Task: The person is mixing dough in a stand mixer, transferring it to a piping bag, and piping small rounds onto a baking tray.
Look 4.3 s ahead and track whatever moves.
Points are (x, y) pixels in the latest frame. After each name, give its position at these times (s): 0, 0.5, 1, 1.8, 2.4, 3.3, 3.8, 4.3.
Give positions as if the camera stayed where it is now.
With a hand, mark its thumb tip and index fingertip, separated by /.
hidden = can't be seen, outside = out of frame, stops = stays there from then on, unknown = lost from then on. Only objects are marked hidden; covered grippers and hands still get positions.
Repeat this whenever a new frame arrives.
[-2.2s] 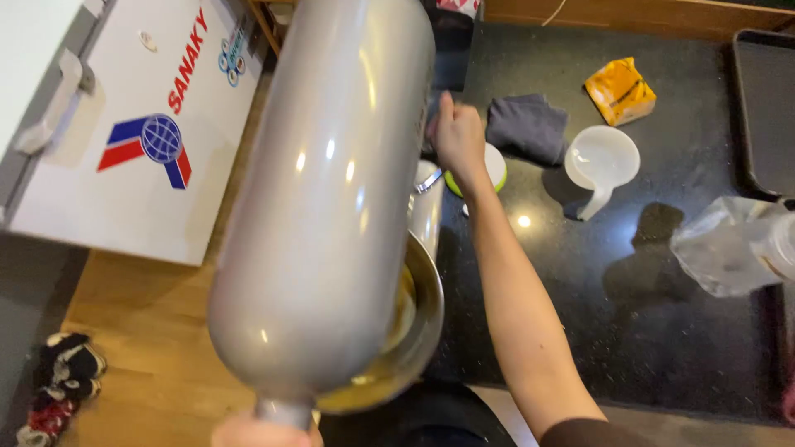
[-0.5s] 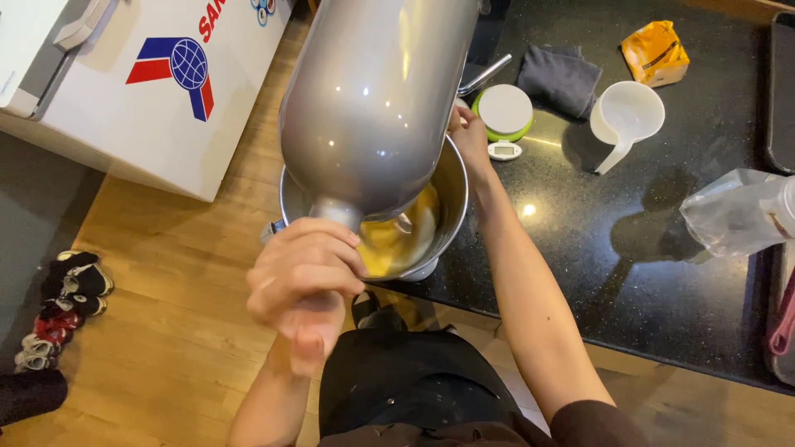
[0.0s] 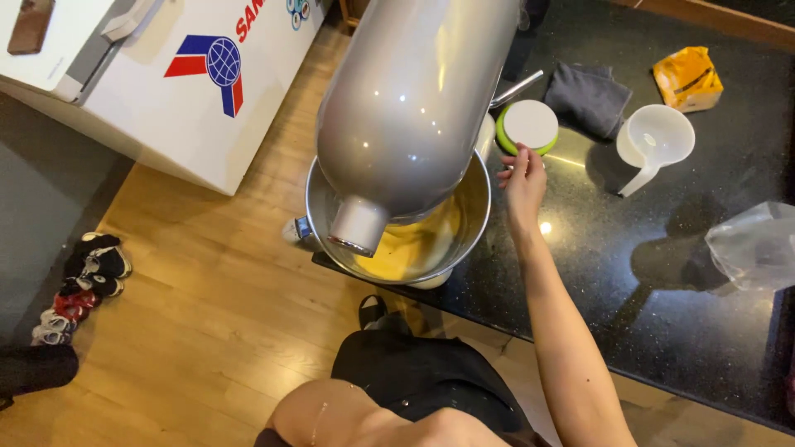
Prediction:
right hand: (524, 150)/(516, 143) (520, 138)/(501, 131) (492, 140)/(490, 124) (508, 121)/(501, 118) (497, 122)/(497, 108) (516, 127)/(510, 122) (489, 115)/(488, 112) (488, 127)/(489, 120)

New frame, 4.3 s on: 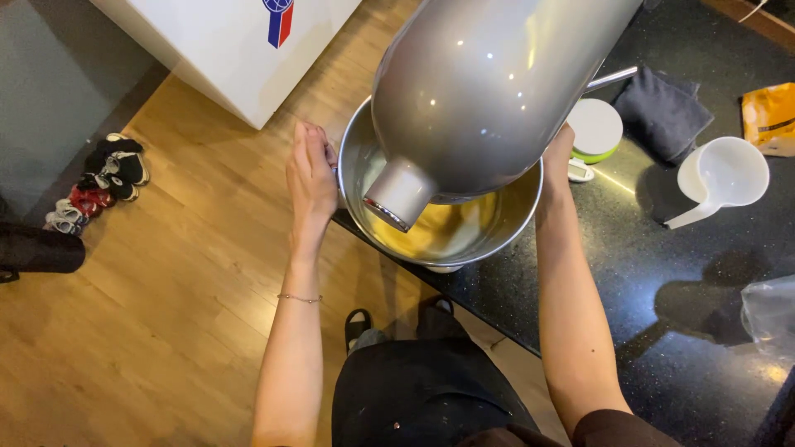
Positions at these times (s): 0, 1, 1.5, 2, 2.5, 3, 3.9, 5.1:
orange tissue pack: (770, 119) (770, 119) (770, 119) (739, 119) (746, 179) (607, 265) outside (727, 241)
left hand: (313, 128)/(327, 143) (314, 132)/(328, 148) (279, 174)/(274, 178) (505, 265)/(506, 265) (677, 186)/(642, 175) (556, 243)/(556, 255) (767, 301)/(752, 276) (675, 236)/(655, 198)
right hand: (529, 118)/(532, 111) (539, 121)/(522, 120) (592, 127)/(577, 131) (731, 129)/(756, 121) (677, 214)/(680, 199) (613, 295)/(627, 281) outside (766, 258)/(772, 249)

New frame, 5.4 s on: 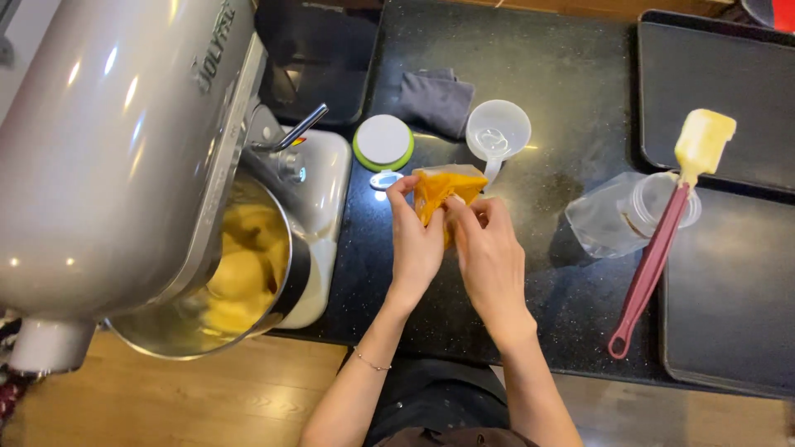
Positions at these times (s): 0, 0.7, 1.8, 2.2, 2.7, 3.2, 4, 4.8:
orange tissue pack: (446, 199) (443, 217) (429, 134) (427, 68) (430, 39) stops
beige paper tissue: (483, 198) (470, 198) (631, 151) (549, 190) (429, 191) (396, 230) (388, 216) (388, 216)
green and white kitchen scale: (384, 149) (384, 149) (384, 149) (384, 149) (384, 149) (398, 136) (429, 113) (429, 113)
left hand: (439, 207)/(416, 178) (440, 204)/(424, 184) (423, 140)/(398, 120) (417, 44)/(396, 27) (395, 193)/(402, 193) (406, 252)/(406, 224) (354, 368)/(353, 354) (128, 268)/(169, 269)
right hand: (458, 226)/(454, 202) (505, 215)/(510, 208) (668, 188)/(664, 172) (584, 199)/(574, 196) (431, 216)/(425, 203) (391, 158)/(410, 126) (413, 133)/(420, 127) (359, 157)/(357, 158)

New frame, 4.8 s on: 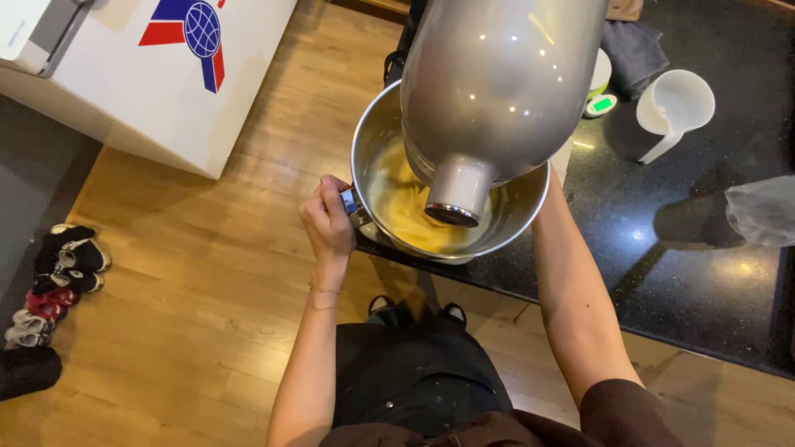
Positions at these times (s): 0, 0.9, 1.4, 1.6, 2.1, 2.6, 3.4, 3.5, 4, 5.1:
left hand: (328, 178)/(348, 191) (312, 191)/(336, 208) (311, 201)/(335, 215) (313, 199)/(336, 213) (310, 199)/(333, 213) stops
right hand: (518, 122)/(507, 124) (498, 114)/(498, 103) (497, 108)/(495, 97) (500, 107)/(495, 105) (503, 105)/(494, 108) (503, 107)/(500, 109) (502, 101)/(496, 103) (500, 103)/(496, 105) (496, 102)/(490, 108) (499, 107)/(498, 97)

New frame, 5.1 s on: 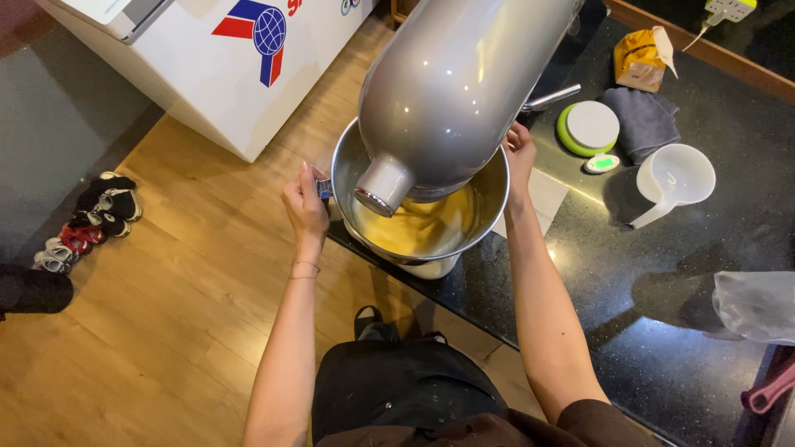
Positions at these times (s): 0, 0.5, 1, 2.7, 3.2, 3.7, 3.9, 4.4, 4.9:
silver stand mixer with tilting head: (460, 87) (460, 87) (460, 87) hidden (470, 7) (538, 33) (540, 97) stops
spatula with maroon handle: (770, 391) (770, 391) (770, 391) (770, 391) outside (727, 362) (600, 277) (542, 211) (574, 205)
right hand: (498, 129)/(500, 121) (491, 132)/(497, 124) (481, 135)/(501, 119) (569, 145)/(535, 157) (781, 332)/(784, 338) outside (678, 326)/(685, 294) (552, 214)/(519, 193) (646, 218)/(634, 201)

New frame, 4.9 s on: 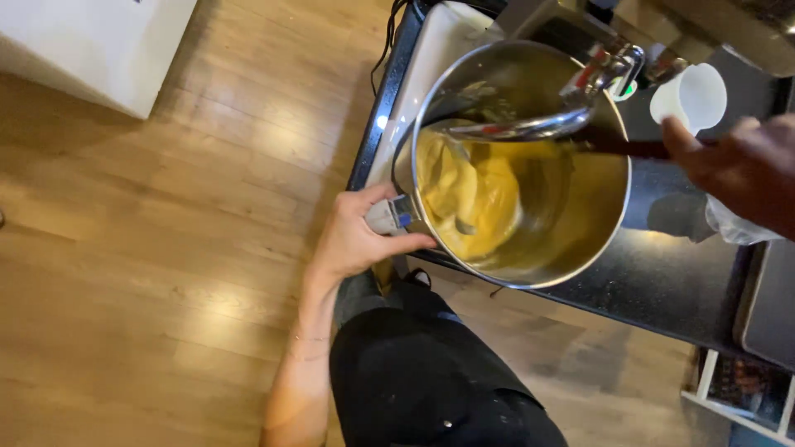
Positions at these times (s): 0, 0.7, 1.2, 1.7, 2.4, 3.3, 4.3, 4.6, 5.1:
silver stand mixer with tilting head: (696, 31) (696, 31) (696, 31) (696, 31) (696, 31) (696, 31) (696, 31) outside (560, 32)
spatula with maroon handle: (627, 148) (556, 310) (500, 295) (603, 305) (697, 208) (726, 339) hidden hidden (574, 334)
left hand: (428, 239)/(408, 209) (405, 251)/(378, 228) (401, 245)/(377, 227) (631, 142)/(561, 114) (608, 232)/(530, 111) (584, 148)/(602, 107) unknown
right hand: (725, 162)/(702, 140) (560, 304)/(546, 322) (486, 291)/(445, 267) (588, 326)/(551, 289) (767, 212)/(723, 225) (668, 334)/(646, 313) outside (726, 95)/(686, 78) (647, 105)/(622, 86)

